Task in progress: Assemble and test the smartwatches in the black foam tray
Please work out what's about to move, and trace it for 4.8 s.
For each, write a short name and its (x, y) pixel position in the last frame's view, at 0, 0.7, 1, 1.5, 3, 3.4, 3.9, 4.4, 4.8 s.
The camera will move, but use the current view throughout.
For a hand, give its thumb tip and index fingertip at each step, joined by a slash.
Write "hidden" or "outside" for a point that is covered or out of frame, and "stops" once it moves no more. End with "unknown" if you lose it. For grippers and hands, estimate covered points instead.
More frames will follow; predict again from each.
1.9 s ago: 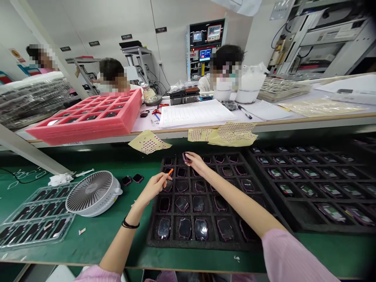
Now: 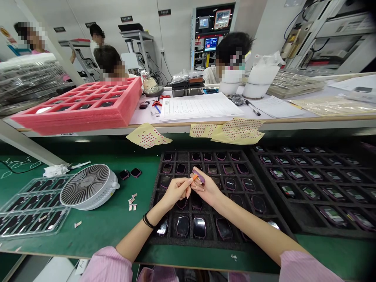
orange pry tool: (194, 178) (143, 182) (136, 191) (139, 190) (141, 188) (140, 190) (136, 191) (193, 172) (199, 171)
purple smartwatch: (199, 176) (186, 155) (180, 158) stops
purple smartwatch: (196, 156) (196, 156) (196, 156) (196, 156) (196, 156) (196, 156) (196, 157) (199, 165) (206, 171)
left hand: (193, 178)/(192, 189) (148, 184)/(140, 194) (140, 191)/(134, 201) (142, 190)/(138, 200) (144, 188)/(140, 197) (143, 191)/(138, 200) (140, 190)/(134, 198) (192, 174)/(192, 182) (201, 173)/(198, 182)
right hand: (194, 167)/(199, 176) (185, 154)/(185, 152) (179, 155)/(177, 157) (176, 158)/(175, 157) (309, 69)/(244, 127) (207, 161)/(204, 163) (193, 156)/(197, 155) (199, 162)/(197, 159) (201, 163)/(202, 169)

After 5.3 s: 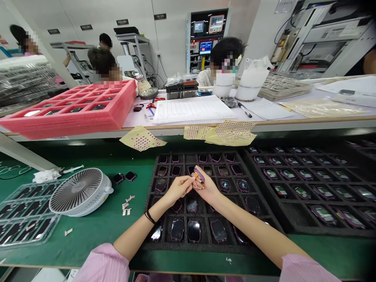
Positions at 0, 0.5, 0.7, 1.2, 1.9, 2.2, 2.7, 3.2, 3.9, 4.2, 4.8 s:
orange pry tool: (194, 176) (187, 173) (164, 169) (134, 188) (192, 170) (195, 172) (195, 174) (193, 171) (184, 180) (159, 171) (138, 185)
purple smartwatch: (199, 175) (194, 177) (199, 159) (190, 157) stops
purple smartwatch: (203, 158) (203, 158) (203, 158) (203, 158) (198, 167) (199, 170) (200, 173) (207, 170) (199, 174) (207, 155) (203, 156)
left hand: (196, 177)/(195, 186) (193, 172)/(189, 180) (170, 171)/(164, 179) (137, 188)/(133, 197) (192, 170)/(192, 180) (196, 172)/(194, 182) (197, 173)/(196, 183) (196, 172)/(192, 178) (194, 170)/(188, 179) (170, 169)/(164, 178) (141, 185)/(138, 194)
right hand: (196, 166)/(198, 172) (194, 168)/(195, 168) (197, 155)/(197, 155) (200, 155)/(202, 153) (194, 160)/(194, 162) (196, 161)/(197, 166) (195, 162)/(198, 171) (196, 161)/(200, 167) (192, 167)/(192, 167) (201, 153)/(201, 152) (206, 153)/(202, 154)

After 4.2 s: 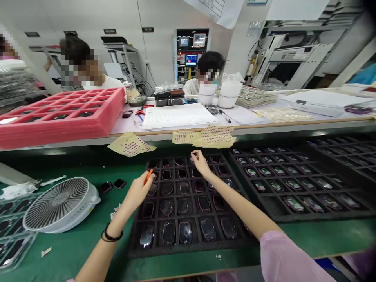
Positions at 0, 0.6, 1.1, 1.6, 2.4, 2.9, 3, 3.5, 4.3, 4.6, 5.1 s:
orange pry tool: (148, 176) (126, 194) (127, 190) (188, 182) (186, 181) (188, 179) (188, 179) (187, 179) (154, 182) (124, 190) (126, 191)
purple smartwatch: (203, 160) (203, 160) (203, 160) (191, 175) (191, 177) (194, 177) (194, 177) (193, 177) (188, 166) (202, 158) (203, 160)
left hand: (158, 174)/(153, 183) (129, 193)/(126, 202) (129, 190)/(128, 196) (187, 181)/(187, 191) (187, 180)/(185, 192) (188, 179)/(187, 191) (189, 179)/(187, 191) (188, 180)/(185, 193) (162, 175)/(159, 184) (133, 189)/(129, 197) (132, 190)/(129, 196)
right hand: (188, 157)/(188, 157) (194, 157)/(190, 159) (200, 159)/(204, 158) (188, 168)/(189, 173) (186, 170)/(189, 177) (189, 168)/(193, 178) (189, 168)/(193, 178) (189, 168)/(192, 179) (189, 159)/(188, 158) (200, 155)/(200, 154) (212, 157)/(216, 155)

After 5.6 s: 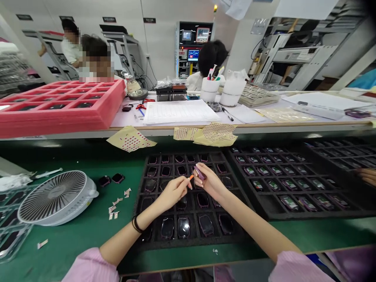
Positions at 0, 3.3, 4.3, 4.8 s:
purple smartwatch: (199, 173) hidden (218, 156) (218, 156)
purple smartwatch: (222, 168) (208, 167) (198, 175) (196, 176)
left hand: (189, 180)/(190, 189) (194, 177)/(191, 183) (194, 177)/(192, 188) (194, 172)/(189, 182)
right hand: (197, 166)/(197, 167) (202, 160)/(202, 163) (195, 166)/(196, 178) (192, 170)/(191, 169)

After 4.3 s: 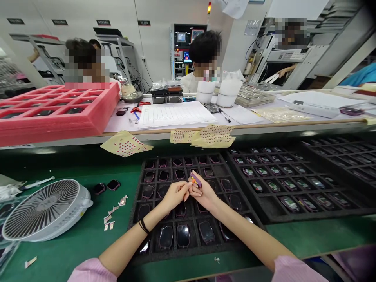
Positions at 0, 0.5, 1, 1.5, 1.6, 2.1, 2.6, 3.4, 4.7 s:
orange pry tool: (192, 182) (184, 179) (126, 187) (146, 179) (167, 177) (192, 177) (192, 178) (163, 174) (187, 178)
purple smartwatch: (196, 180) (193, 182) (222, 167) stops
purple smartwatch: (209, 172) (209, 172) (209, 172) (209, 170) (207, 166) (200, 175) (200, 177) (205, 169) (210, 170)
left hand: (192, 182)/(191, 194) (192, 177)/(187, 187) (132, 188)/(128, 197) (151, 181)/(148, 185) (167, 180)/(166, 185) (195, 179)/(193, 189) (195, 179)/(193, 190) (170, 176)/(163, 184) (188, 179)/(187, 188)
right hand: (193, 171)/(195, 182) (190, 174)/(189, 174) (220, 166)/(218, 164) (203, 171)/(207, 169) (201, 169)/(203, 167) (195, 167)/(196, 171) (195, 169)/(195, 174) (202, 163)/(202, 163) (189, 168)/(190, 170)

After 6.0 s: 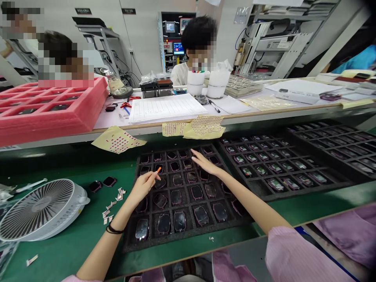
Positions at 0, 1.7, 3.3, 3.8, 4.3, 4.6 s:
orange pry tool: (157, 172) (197, 177) hidden hidden (186, 174) (194, 176)
purple smartwatch: hidden (203, 177) (222, 165) (222, 167) (221, 169) (220, 171)
purple smartwatch: (204, 175) (204, 175) (204, 175) (205, 170) (200, 164) (200, 174)
left hand: (158, 172)/(158, 180) (199, 180)/(193, 193) unknown
right hand: (193, 158)/(190, 150) (201, 165)/(201, 176) (218, 167)/(217, 164) (202, 171)/(210, 169) (199, 166)/(198, 162) (198, 167)/(198, 169)

